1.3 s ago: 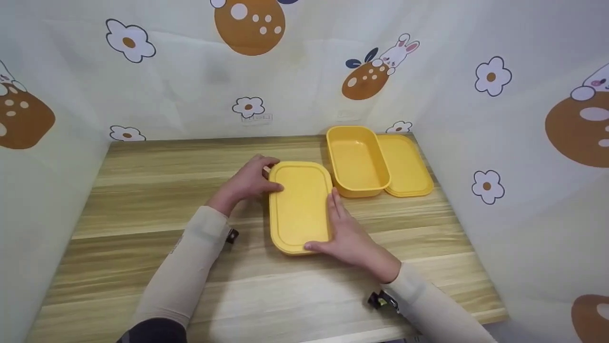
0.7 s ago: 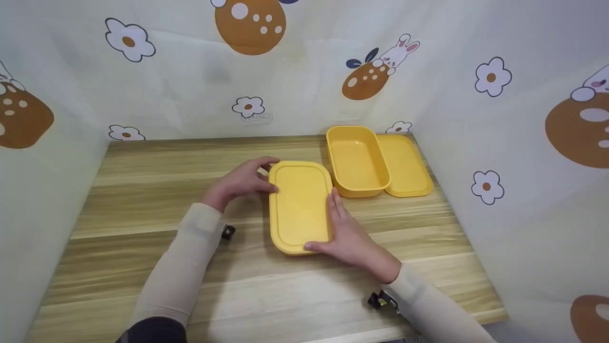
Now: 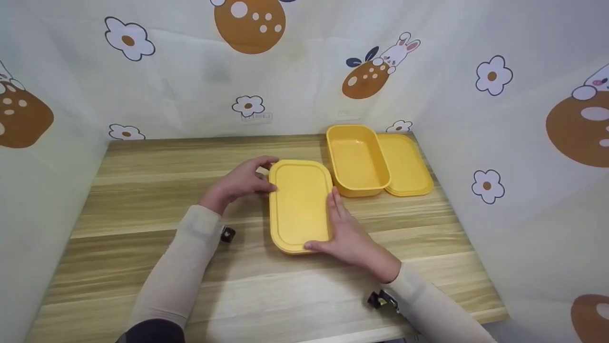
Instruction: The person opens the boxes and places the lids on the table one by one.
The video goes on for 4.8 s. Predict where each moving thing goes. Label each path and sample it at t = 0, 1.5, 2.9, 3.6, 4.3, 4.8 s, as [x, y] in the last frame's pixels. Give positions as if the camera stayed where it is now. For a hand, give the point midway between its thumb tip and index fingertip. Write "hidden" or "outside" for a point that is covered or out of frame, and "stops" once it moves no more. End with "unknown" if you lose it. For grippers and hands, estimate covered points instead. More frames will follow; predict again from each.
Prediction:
yellow plastic lid: [301, 206] [301, 205] [301, 200] [282, 189] [271, 187] [258, 183]
left hand: [275, 178] [274, 177] [272, 171] [248, 161] [237, 159] [224, 154]

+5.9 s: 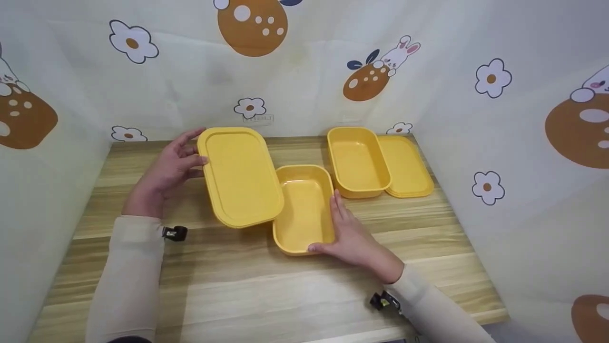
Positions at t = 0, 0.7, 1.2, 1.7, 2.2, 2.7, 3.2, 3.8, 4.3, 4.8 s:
yellow plastic lid: [240, 176] [226, 172] [217, 171] [207, 170] [198, 171] [188, 172] [179, 170] [173, 163] [163, 158] [156, 158]
left hand: [205, 147] [189, 143] [183, 142] [175, 139] [169, 137] [163, 136] [158, 129] [154, 128] [152, 124] [149, 125]

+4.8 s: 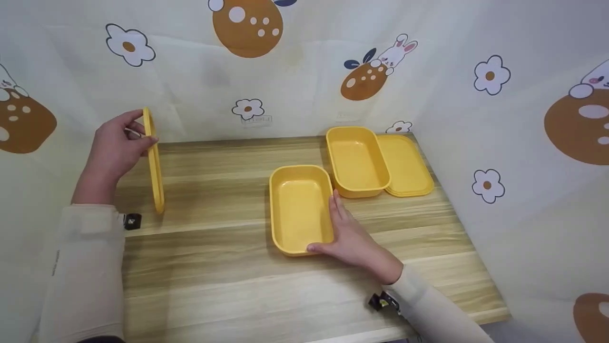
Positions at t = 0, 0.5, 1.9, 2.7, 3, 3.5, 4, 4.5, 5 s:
yellow plastic lid: [154, 160] [150, 160] [160, 169] [159, 172] [162, 174] [163, 177] stops
left hand: [147, 128] [146, 127] [166, 144] [181, 152] [185, 154] [191, 155] stops

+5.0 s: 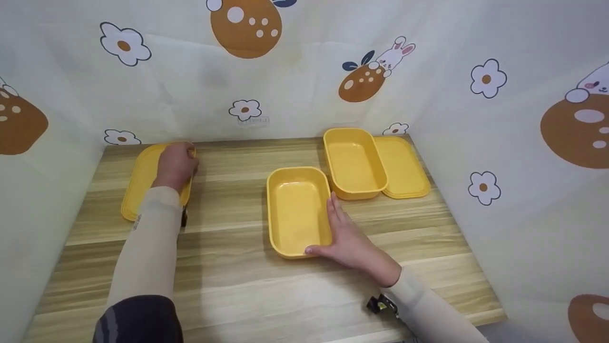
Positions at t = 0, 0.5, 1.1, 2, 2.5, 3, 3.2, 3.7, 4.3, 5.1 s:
left hand: [190, 159] [191, 160] [192, 162] [191, 162] [220, 164] [262, 179] [266, 180] stops

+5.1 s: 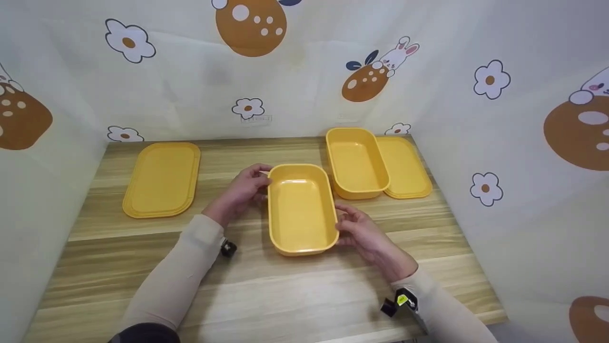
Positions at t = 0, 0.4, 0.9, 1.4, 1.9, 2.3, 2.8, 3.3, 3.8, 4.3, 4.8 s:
yellow plastic box: [302, 209] [300, 206] [298, 202] [290, 195] [280, 189] [272, 183] [264, 177] [256, 173] [244, 169] [237, 167] [229, 165]
left hand: [270, 179] [267, 176] [264, 171] [256, 164] [246, 158] [238, 153] [230, 148] [222, 149] [211, 146] [204, 144] [196, 142]
right hand: [330, 220] [328, 216] [326, 210] [318, 204] [308, 197] [299, 192] [292, 186] [284, 181] [271, 175] [264, 173] [256, 171]

